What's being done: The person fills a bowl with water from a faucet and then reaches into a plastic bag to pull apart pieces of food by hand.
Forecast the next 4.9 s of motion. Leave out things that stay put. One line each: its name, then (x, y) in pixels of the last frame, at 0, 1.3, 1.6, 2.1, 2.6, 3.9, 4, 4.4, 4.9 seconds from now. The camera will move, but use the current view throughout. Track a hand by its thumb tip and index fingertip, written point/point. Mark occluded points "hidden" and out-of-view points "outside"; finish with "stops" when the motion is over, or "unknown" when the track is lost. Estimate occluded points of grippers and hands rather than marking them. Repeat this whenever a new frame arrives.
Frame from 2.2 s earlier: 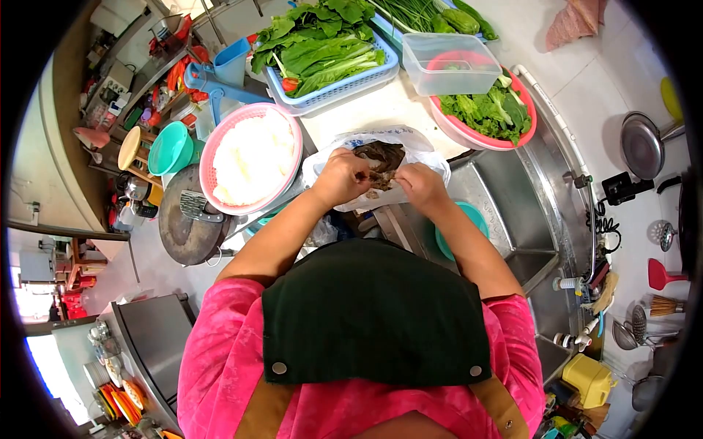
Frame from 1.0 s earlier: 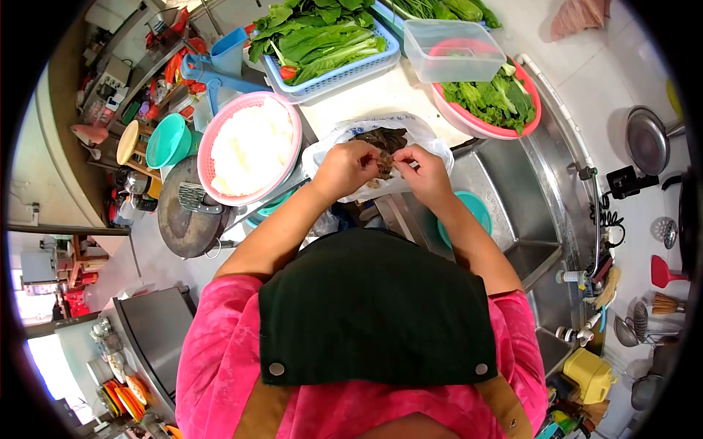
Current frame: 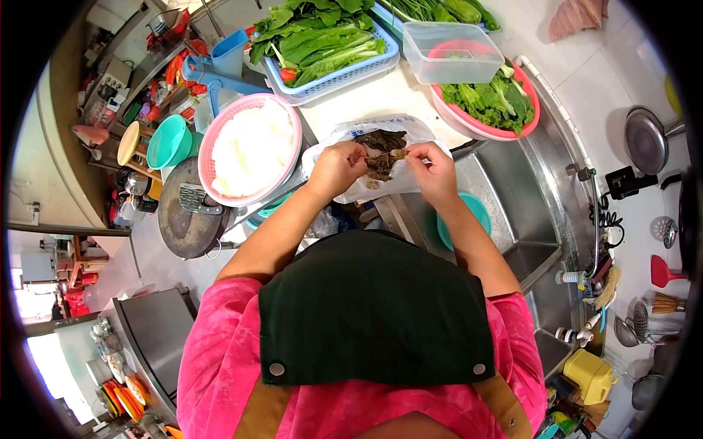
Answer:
raw grey-brown shrimp: (373, 162) (373, 159) (374, 155) (366, 158) (361, 158) (377, 146) (377, 146) (375, 149) (374, 155)
left hand: (361, 162)/(362, 156) (370, 155)/(369, 157) (373, 153)/(374, 155) (364, 151)/(367, 151) (357, 160)/(361, 145) (378, 148)/(376, 142) (377, 149)/(376, 143) (370, 144)/(368, 140) (370, 154)/(372, 154)
right hand: (409, 158)/(411, 154) (381, 158)/(378, 154) (382, 152)/(380, 149) (370, 154)/(372, 152) (368, 146)/(367, 148) (384, 152)/(387, 148) (383, 153)/(384, 149) (387, 146)/(384, 141) (385, 153)/(382, 146)

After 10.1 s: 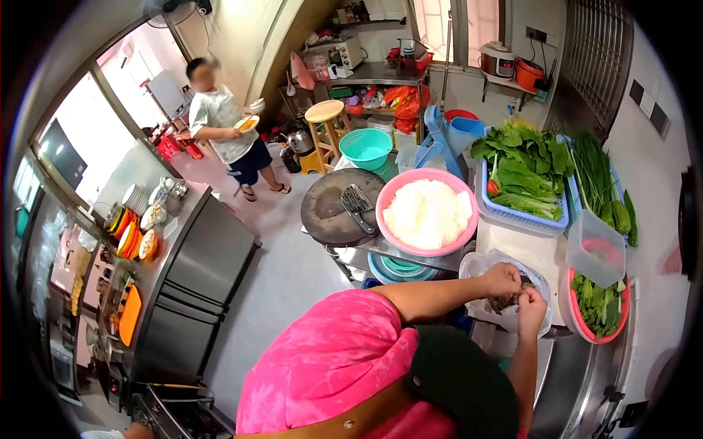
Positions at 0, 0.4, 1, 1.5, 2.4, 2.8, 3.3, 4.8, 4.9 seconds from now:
left hand: (520, 290)/(517, 287) (515, 287)/(517, 285) (512, 295)/(512, 288) (514, 285)/(513, 282) (510, 283)/(510, 282) (512, 289)/(512, 286) (514, 299)/(521, 292) (506, 290)/(507, 287) (505, 289)/(507, 286)

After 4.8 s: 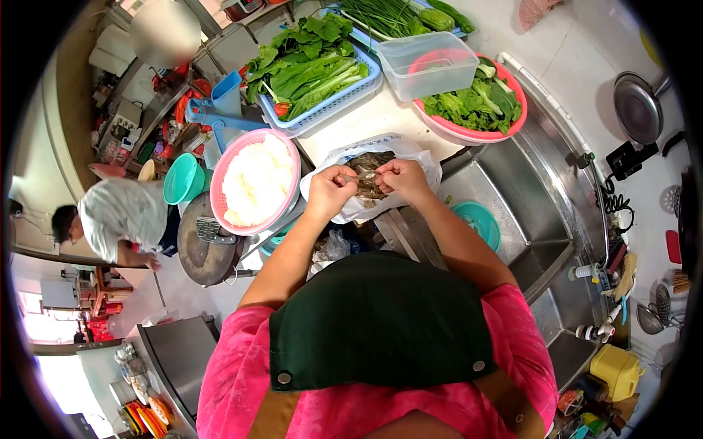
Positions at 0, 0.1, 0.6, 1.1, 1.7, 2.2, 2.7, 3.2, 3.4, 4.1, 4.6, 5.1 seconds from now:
raw grey-brown shrimp: (358, 179) (355, 179) (360, 179) (350, 180) (365, 172) (376, 168) (477, 225) hidden hidden hidden hidden hidden
raw dark brown shrimp: hidden hidden hidden hidden hidden hidden hidden hidden (381, 180) (371, 175) (361, 179) (361, 180)
left hand: (354, 182)/(353, 178) (353, 183)/(351, 178) (354, 184)/(354, 181) (347, 181)/(348, 178) (362, 185)/(360, 178) (373, 172)/(370, 168) (370, 177)/(370, 174) (375, 194)/(368, 187) (379, 188)/(371, 183) (371, 185)/(367, 180) (363, 186)/(364, 178) (365, 184)/(361, 178)
right hand: (383, 175)/(377, 174) (384, 177)/(379, 174) (376, 176)/(372, 170) (384, 172)/(382, 168) (369, 183)/(370, 182) (387, 167)/(389, 168) (481, 217)/(489, 211) (427, 188)/(423, 180) (392, 176)/(381, 167) (376, 172)/(379, 171) (372, 181)/(372, 175) (372, 183)/(371, 178)

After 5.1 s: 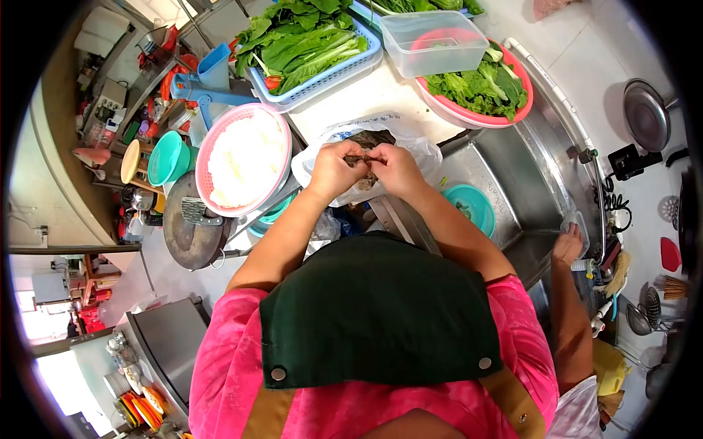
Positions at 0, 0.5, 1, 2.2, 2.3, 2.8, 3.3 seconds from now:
right hand: (371, 163)/(369, 157) (371, 163)/(370, 159) (375, 167)/(378, 167) (377, 158)/(376, 153) (378, 157)/(378, 153) (393, 150)/(394, 144) (375, 154)/(370, 156)

